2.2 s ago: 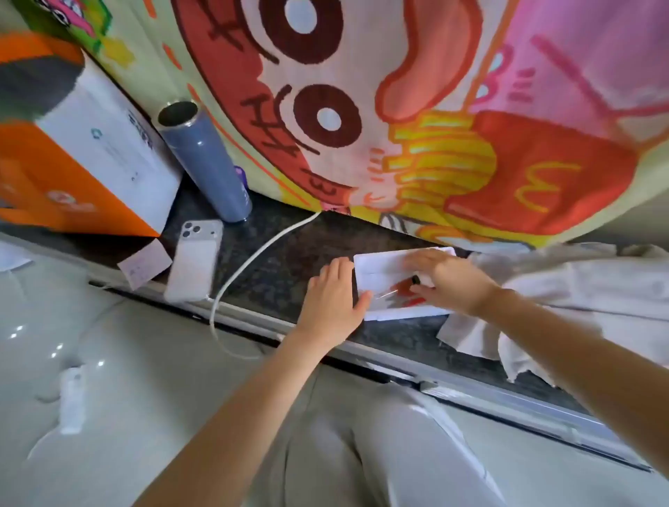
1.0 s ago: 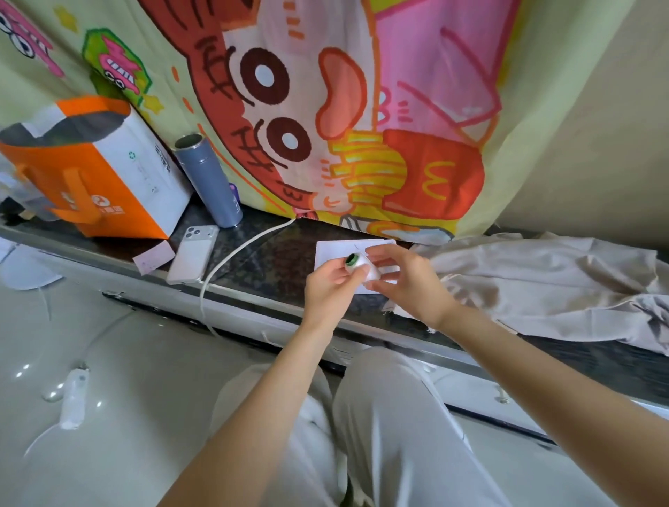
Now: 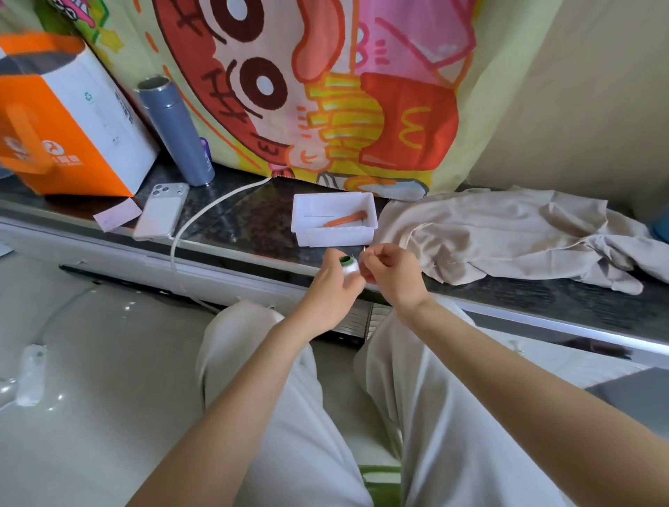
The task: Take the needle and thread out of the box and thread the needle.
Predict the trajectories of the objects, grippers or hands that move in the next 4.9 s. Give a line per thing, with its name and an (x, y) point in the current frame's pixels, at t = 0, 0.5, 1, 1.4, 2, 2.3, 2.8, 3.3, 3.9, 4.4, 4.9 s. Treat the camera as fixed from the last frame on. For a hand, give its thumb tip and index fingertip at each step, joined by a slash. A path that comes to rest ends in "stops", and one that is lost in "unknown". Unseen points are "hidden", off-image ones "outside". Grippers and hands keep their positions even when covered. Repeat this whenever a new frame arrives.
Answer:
white thread spool with green core: (348, 267) (323, 283) (335, 289) (318, 287) (329, 293) (329, 291) (329, 291) (321, 287) (321, 284) (315, 272) (345, 256)
silver sewing needle: hidden (363, 264) hidden hidden hidden hidden (348, 268) (343, 269) hidden hidden hidden
left hand: (358, 271)/(350, 262) (337, 276)/(334, 271) (360, 284)/(357, 290) (339, 284)/(341, 285) (351, 275)/(353, 276) (351, 274)/(350, 276) (350, 271)/(352, 269) (338, 256)/(340, 260) (340, 255)/(341, 256) (312, 249)/(305, 243) (352, 239)/(347, 229)
right hand: (368, 256)/(361, 264) (367, 262)/(364, 273) (361, 289)/(359, 299) (381, 272)/(377, 277) (354, 281)/(349, 281) (352, 283)/(350, 279) (350, 273)/(348, 273) (348, 286)/(350, 275) (342, 265)/(334, 267) (357, 250)/(350, 249) (371, 238)/(366, 239)

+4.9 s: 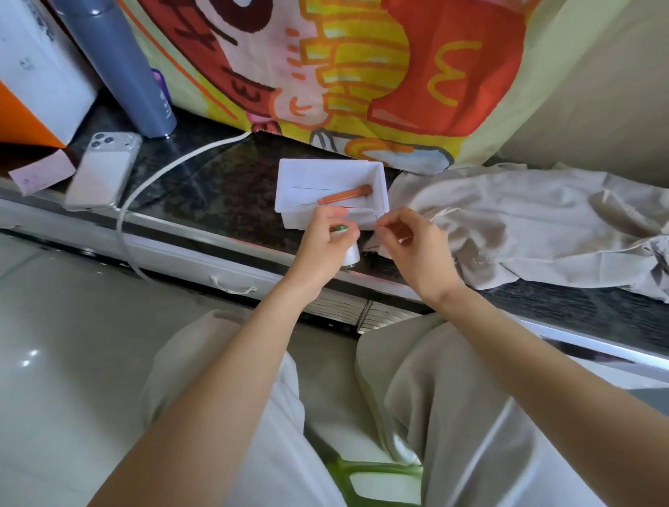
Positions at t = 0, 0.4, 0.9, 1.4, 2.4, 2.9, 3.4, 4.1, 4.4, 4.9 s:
white thread spool with green core: (347, 248) (362, 259) (356, 237) (313, 232) (328, 246) (335, 252) (355, 248) (361, 218) (416, 191) (428, 210)
left hand: (358, 226)/(352, 211) (378, 224)/(375, 222) (362, 247)/(350, 212) (307, 232)/(307, 204) (319, 233)/(330, 218) (330, 237)/(338, 223) (371, 237)/(378, 231) (390, 215)/(390, 203) (427, 196)/(428, 170) (406, 214)/(418, 203)
right hand: (382, 226)/(376, 227) (388, 228)/(376, 231) (398, 224)/(389, 224) (364, 238)/(355, 234) (341, 227)/(338, 228) (349, 231)/(348, 242) (401, 212)/(391, 220) (544, 224)/(536, 218) (580, 219)/(570, 212) (521, 203)/(517, 205)

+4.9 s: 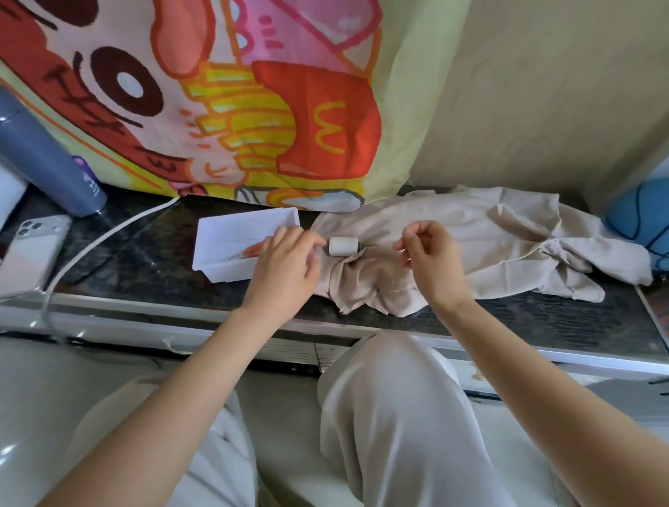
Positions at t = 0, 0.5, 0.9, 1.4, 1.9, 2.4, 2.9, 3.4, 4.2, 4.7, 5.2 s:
silver sewing needle: hidden (273, 291) (278, 292) (266, 282) (287, 280) (285, 280) (284, 278) (277, 274) (285, 272) (281, 274) (279, 278)
left hand: (312, 256)/(322, 245) (265, 289)/(259, 280) (261, 283)/(258, 287) (262, 286)/(269, 273) (284, 285)/(292, 276) (286, 280)/(295, 279) (286, 280)/(293, 280) (276, 267)/(281, 269) (288, 269)/(292, 274) (287, 273)/(290, 272) (290, 276)/(291, 277)
right hand: (410, 231)/(404, 235) (313, 257)/(315, 251) (309, 271)/(310, 267) (301, 281)/(303, 276) (301, 289)/(299, 286) (282, 295)/(289, 282) (297, 279)/(295, 286) (300, 272)/(297, 281) (304, 270)/(297, 278) (315, 264)/(309, 270) (313, 266)/(307, 275)

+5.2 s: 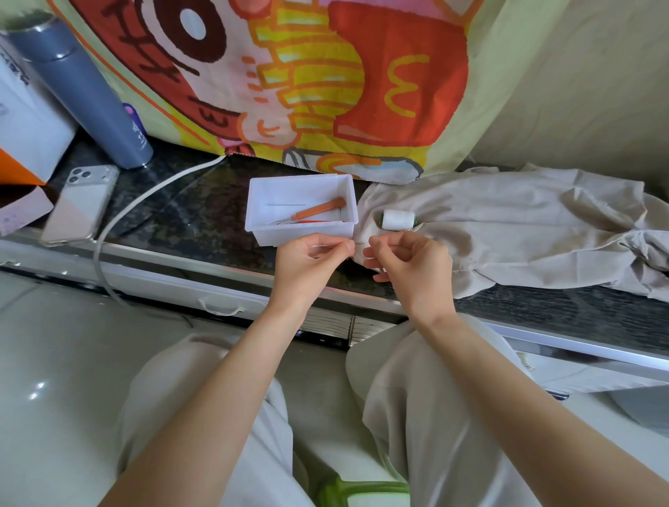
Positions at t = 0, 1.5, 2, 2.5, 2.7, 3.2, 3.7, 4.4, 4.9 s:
silver sewing needle: (339, 246) (341, 246) (335, 241) (354, 253) (358, 260) (358, 259) (354, 261) (349, 264) (361, 257)
left hand: (350, 244)/(352, 246) (352, 245)/(351, 245) (346, 240)/(348, 242) (357, 247)/(358, 246) (356, 253)/(358, 254) (355, 251)/(363, 249) (350, 250)/(358, 249) (356, 251)/(360, 253) (364, 252)/(367, 245)
right hand: (376, 236)/(371, 245) (370, 238)/(369, 247) (378, 234)/(373, 243) (373, 237)/(368, 243) (371, 239)/(366, 247) (364, 243)/(359, 249) (347, 254)/(347, 249) (382, 231)/(377, 237) (376, 236)/(371, 242)

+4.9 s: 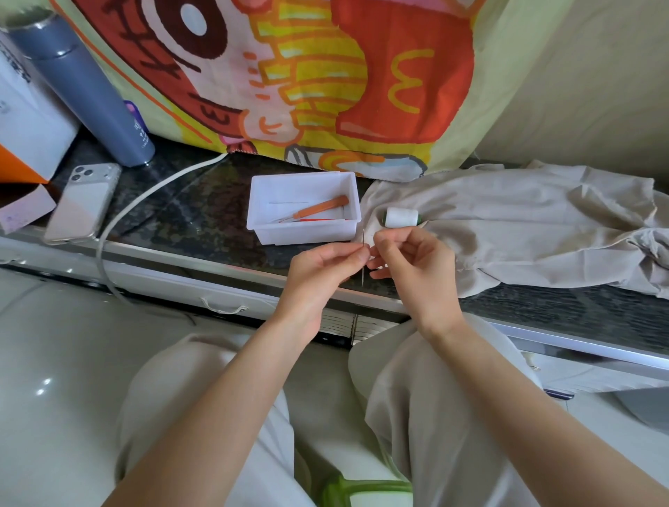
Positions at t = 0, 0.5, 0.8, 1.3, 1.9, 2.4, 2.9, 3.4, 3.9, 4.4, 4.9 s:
left hand: (366, 250)/(370, 244) (366, 250)/(371, 244) (365, 251)/(370, 244) (365, 251)/(370, 245) (366, 253)/(369, 247) (366, 251)/(369, 246) (366, 252)/(369, 246) (366, 254)/(369, 247) (366, 254)/(370, 249) (369, 251)/(373, 248) (356, 241)/(364, 243)
right hand: (379, 235)/(374, 241) (378, 235)/(375, 240) (377, 236)/(374, 240) (376, 234)/(373, 240) (375, 237)/(372, 241) (377, 234)/(374, 239) (376, 236)/(373, 241) (374, 237)/(371, 241) (372, 236)/(369, 240) (371, 236)/(368, 243) (363, 239)/(362, 246)

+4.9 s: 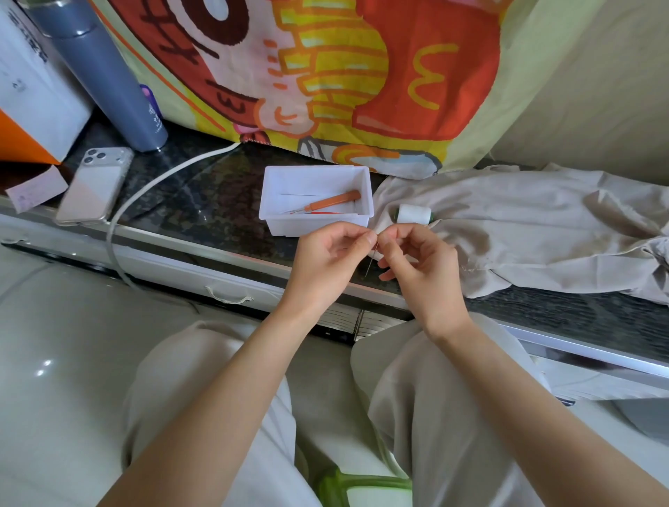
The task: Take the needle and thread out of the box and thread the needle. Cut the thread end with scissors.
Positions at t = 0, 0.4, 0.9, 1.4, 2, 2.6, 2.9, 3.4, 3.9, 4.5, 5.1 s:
silver sewing needle: (373, 255) (373, 255) (370, 256) (369, 258) (366, 256) (358, 260) (364, 252) (375, 247) (375, 250) (363, 260) (390, 245)
left hand: (371, 235)/(378, 238) (355, 223)/(366, 226) (370, 233)/(379, 240) (340, 222)/(357, 229) (358, 255)/(370, 260) (350, 240)/(364, 245) (340, 238)/(355, 242) (313, 230)/(328, 234) (304, 234)/(319, 237) (330, 240)/(332, 251) (316, 229)/(318, 242)
right hand: (378, 234)/(377, 240) (378, 233)/(376, 241) (375, 237)/(372, 242) (374, 241)/(370, 245) (366, 247)/(367, 252) (355, 258)/(346, 258) (359, 253)/(355, 259) (373, 243)/(368, 251) (378, 248)/(367, 257) (366, 261)/(355, 270) (395, 241)/(384, 249)

